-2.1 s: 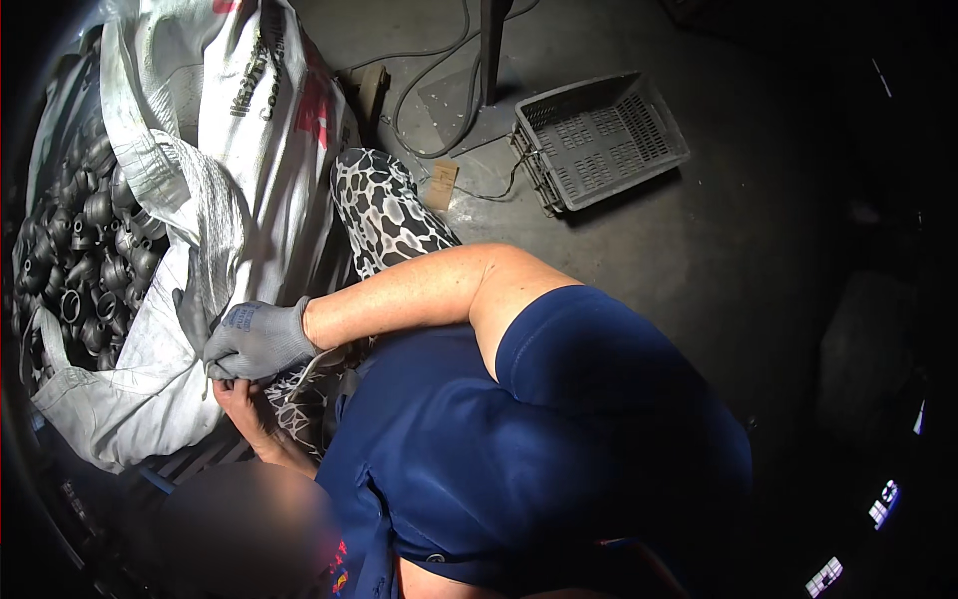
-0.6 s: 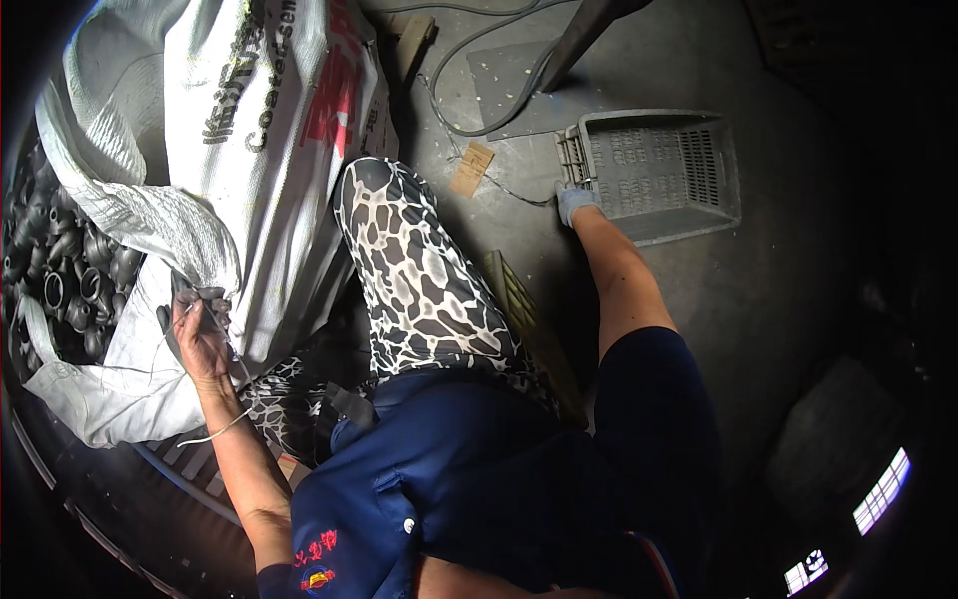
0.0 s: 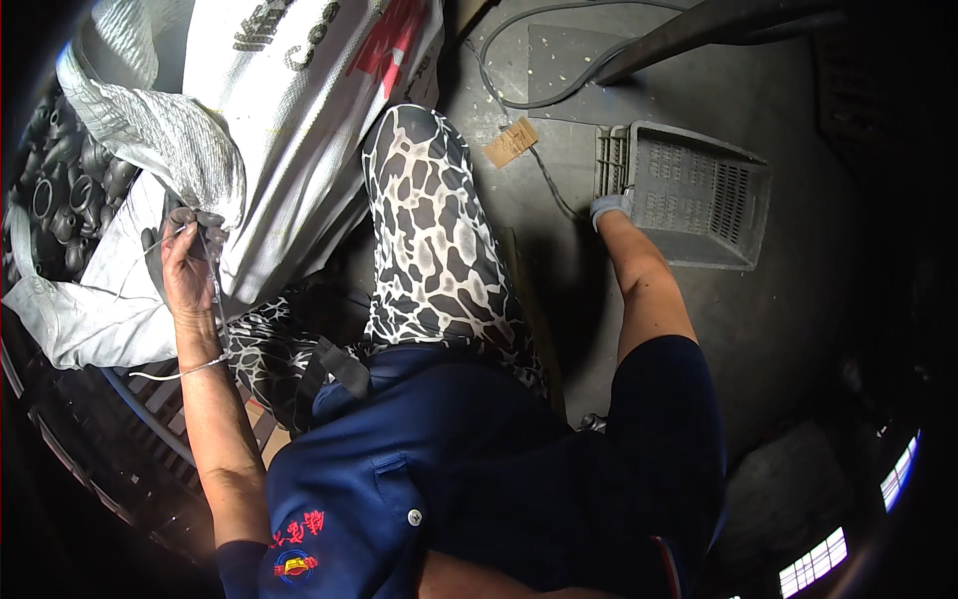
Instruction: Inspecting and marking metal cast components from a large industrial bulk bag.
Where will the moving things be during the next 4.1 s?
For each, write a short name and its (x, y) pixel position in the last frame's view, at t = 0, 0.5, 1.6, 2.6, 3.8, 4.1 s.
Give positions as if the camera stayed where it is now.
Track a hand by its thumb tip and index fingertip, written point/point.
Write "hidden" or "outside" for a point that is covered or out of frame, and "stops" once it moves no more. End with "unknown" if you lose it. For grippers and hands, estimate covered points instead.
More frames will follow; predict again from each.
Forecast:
gray plastic crate: (689, 196) (660, 201) (563, 208) (450, 201) (402, 210) (324, 246)
clear rimless glasses: (214, 277) (218, 273) (242, 247) (268, 213) (262, 227) (263, 233)
left hand: (189, 227)/(190, 211) (194, 225)/(195, 209) (208, 197)/(208, 188) (221, 180)/(220, 172) (218, 186)/(219, 179) (220, 189)/(219, 180)
right hand: (600, 213)/(601, 211) (566, 171)/(582, 176) (476, 189)/(463, 194) (504, 180)/(493, 184) (541, 152)/(528, 151) (540, 67)/(534, 62)

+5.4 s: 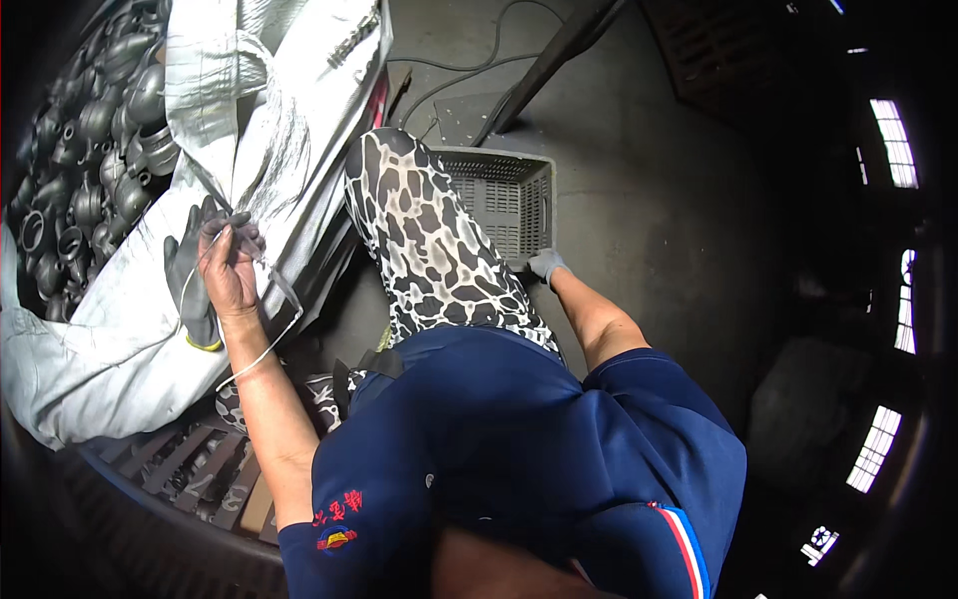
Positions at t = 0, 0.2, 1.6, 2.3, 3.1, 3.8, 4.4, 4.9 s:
clear rimless glasses: (269, 273) (267, 277) (195, 332) (166, 450) outside hidden hidden hidden
left hand: (229, 226)/(226, 216) (223, 233)/(220, 222) (173, 361)/(169, 356) (160, 512)/(151, 489) unknown
right hand: (525, 252)/(526, 249) (508, 262)/(506, 259) (236, 319)/(216, 312) (202, 343)/(195, 300) (415, 246)/(372, 235) (500, 190)/(398, 151) (205, 254)/(171, 236) (189, 144)/(151, 127)

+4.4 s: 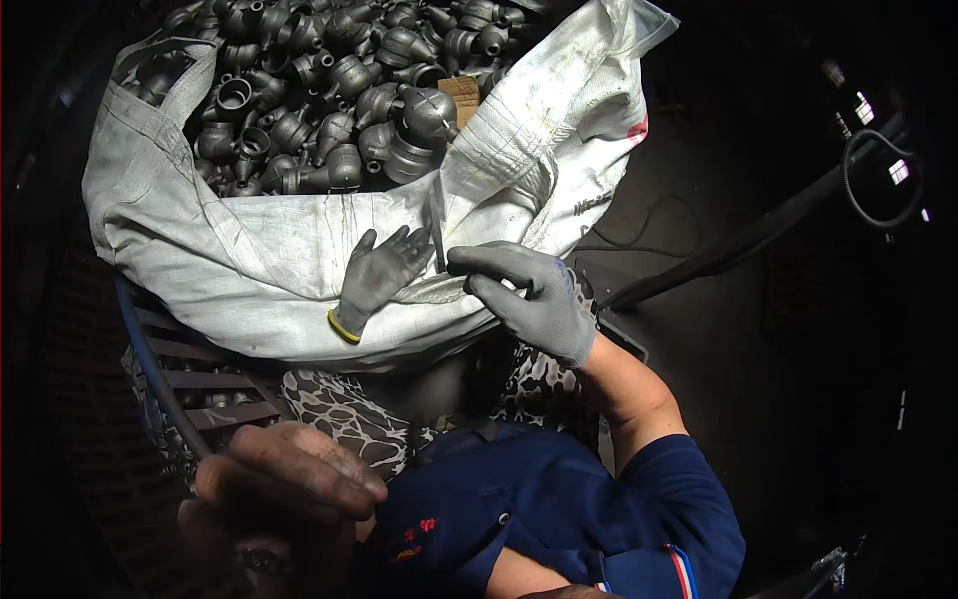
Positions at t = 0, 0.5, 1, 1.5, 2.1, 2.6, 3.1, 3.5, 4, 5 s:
gray work glove with yellow cuff: (377, 276) (377, 276) (377, 276) (377, 276) (384, 263) (378, 257) (372, 253) (344, 226) (371, 229) (346, 233)
left hand: (220, 530)/(289, 530) outside (399, 273)/(389, 243) (339, 313)/(322, 301) (357, 306)/(347, 288) (354, 296)/(354, 262) (381, 255)/(386, 232) (353, 215)/(362, 192) (353, 182)/(385, 155) (390, 229)/(362, 185)
right hand: (481, 286)/(462, 253) (466, 188)/(452, 151) (465, 235)/(459, 212) (430, 243)/(432, 194) (371, 309)/(368, 268) (382, 314)/(365, 282) (387, 300)/(359, 291) (352, 285)/(349, 287) (382, 305)/(379, 310) (382, 277)/(365, 238)

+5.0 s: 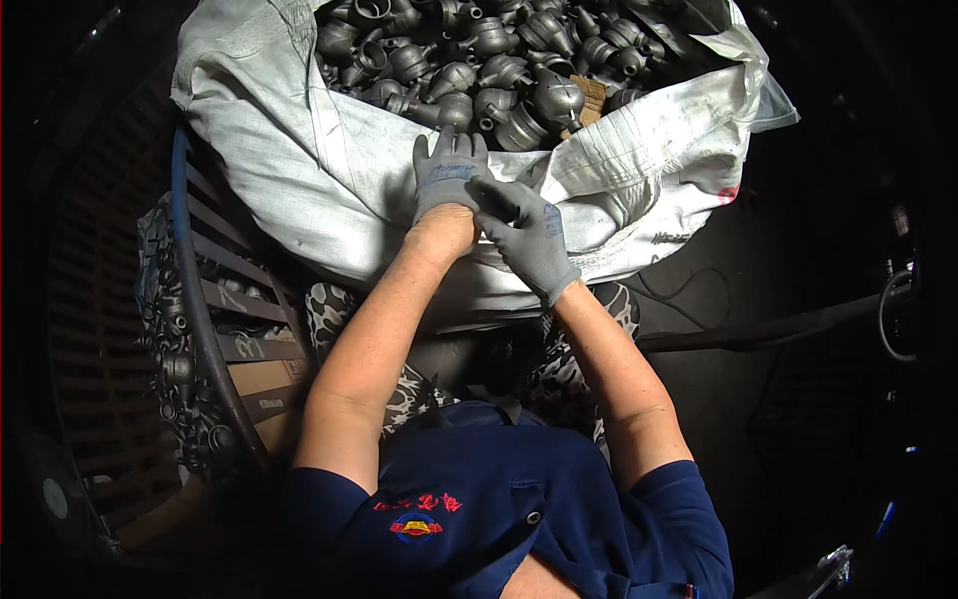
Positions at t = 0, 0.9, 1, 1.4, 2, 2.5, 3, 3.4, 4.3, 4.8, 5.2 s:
thin flat metal tool: (517, 202) (517, 202) (517, 202) (517, 202) (517, 202) (520, 198) (523, 193) (543, 177) (525, 245) (559, 260) (711, 370)
gray metal valve casting: (558, 99) (558, 99) (558, 99) (558, 99) (558, 99) (558, 99) (558, 99) (560, 102) (419, 215) (502, 261) (672, 351)
left hand: (485, 187)/(474, 137) (392, 141)/(441, 115) (395, 149)/(445, 122) (399, 151)/(439, 125) (410, 167)/(432, 147) (418, 164)/(437, 179) (451, 169)/(458, 166) (556, 118)/(583, 99) (376, 182)/(386, 173) (494, 238)/(490, 220) (542, 171)/(540, 134)
right hand: (474, 223)/(472, 181) (449, 259)/(439, 260) (449, 266)/(443, 257) (458, 266)/(460, 251) (461, 290)/(474, 282) (486, 234)/(497, 202) (509, 221)/(529, 176) (534, 208)/(543, 179) (567, 196)/(533, 221) (548, 286)/(537, 260) (687, 366)/(680, 365)

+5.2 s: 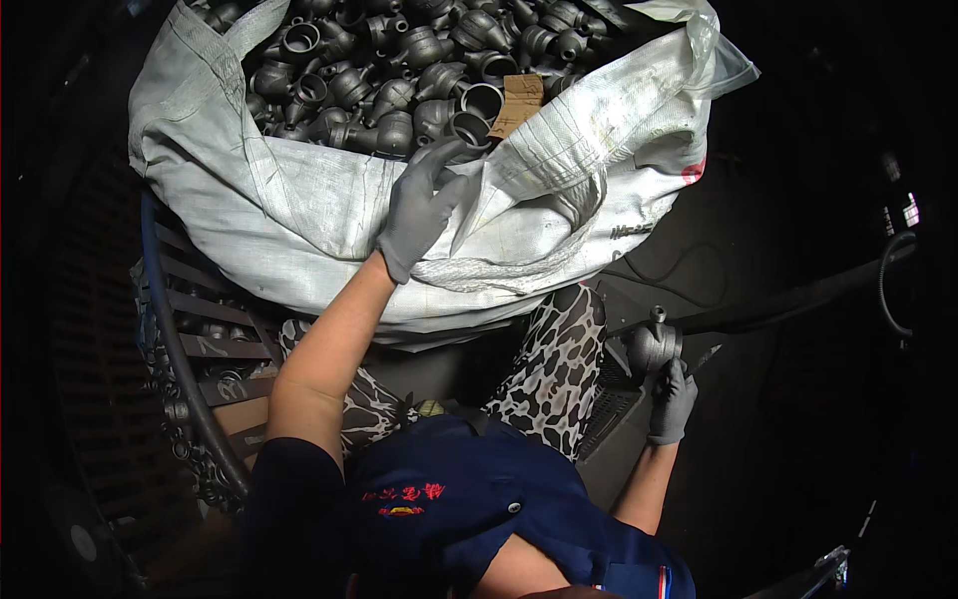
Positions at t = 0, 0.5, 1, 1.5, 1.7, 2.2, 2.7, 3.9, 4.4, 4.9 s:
thin flat metal tool: (698, 364) (668, 333) (623, 291) (569, 265) (573, 277) (568, 288) (576, 287) (704, 373) (682, 353) (651, 327)
gray metal valve casting: (465, 133) (454, 136) (413, 225) (469, 283) (482, 283) (485, 294) (480, 294) (648, 342) hidden hidden
gray metal valve casting: (434, 120) (434, 120) (434, 120) (434, 120) (434, 120) (434, 120) (434, 120) (434, 120) (434, 120) (421, 144)
left hand: (471, 186)/(468, 145) (437, 156)/(443, 146) (390, 225)/(393, 216) (397, 255)/(409, 236) (421, 290)/(431, 275) (429, 294)/(436, 276) (418, 291)/(430, 275) (409, 202)/(414, 188) (435, 145)/(420, 119) (383, 132)/(381, 124)
right hand: (670, 362)/(663, 362) (605, 389)/(599, 390) (590, 293)/(588, 270) (531, 273)/(522, 278) (547, 280)/(534, 290) (547, 291)/(538, 317) (552, 294)/(530, 293) (679, 361)/(670, 358) (612, 379)/(610, 376) (617, 328)/(610, 315)

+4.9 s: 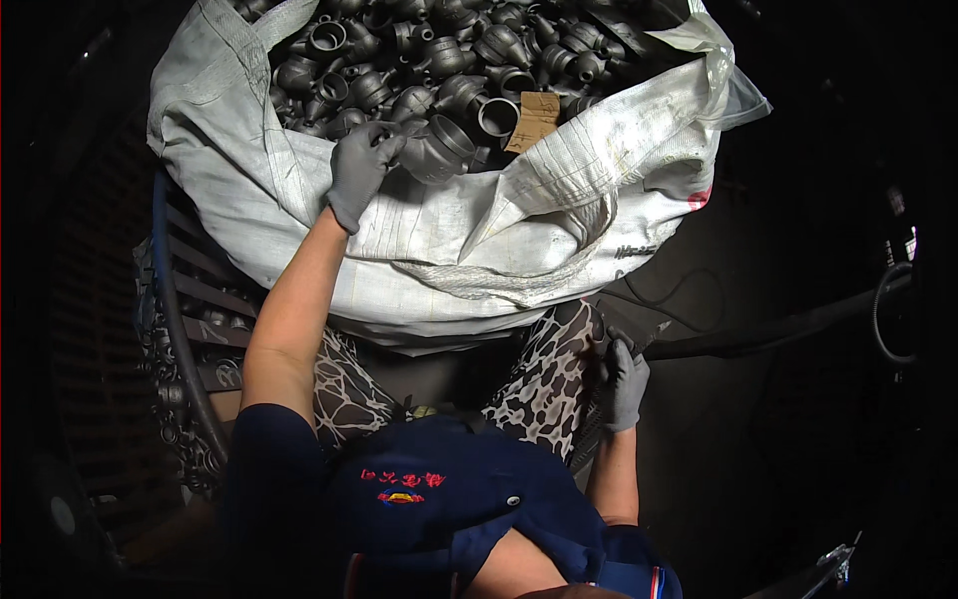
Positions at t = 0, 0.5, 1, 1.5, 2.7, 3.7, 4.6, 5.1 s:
thin flat metal tool: (648, 341) (518, 263) (531, 289) (592, 275) (686, 386) (585, 322) (523, 294) (491, 297)
gray metal valve casting: (436, 151) (430, 260) (437, 285) (455, 282) (636, 373) hidden hidden hidden
gray metal valve casting: (410, 140) (410, 140) (410, 140) (410, 140) (410, 140) (420, 149) (409, 235) (431, 281)
left hand: (399, 137)/(398, 129) (361, 250)/(374, 250) (380, 282)/(394, 277) (398, 291)/(412, 283) (580, 349)/(589, 318) (439, 136)/(430, 116) (358, 230)/(380, 219) (383, 276)/(407, 271)
right hand: (615, 342)/(609, 328) (483, 279)/(470, 267) (486, 302)/(484, 286) (567, 277)/(543, 272) (668, 378)/(654, 385) (579, 336)/(579, 315) (499, 321)/(501, 293) (470, 324)/(461, 326)

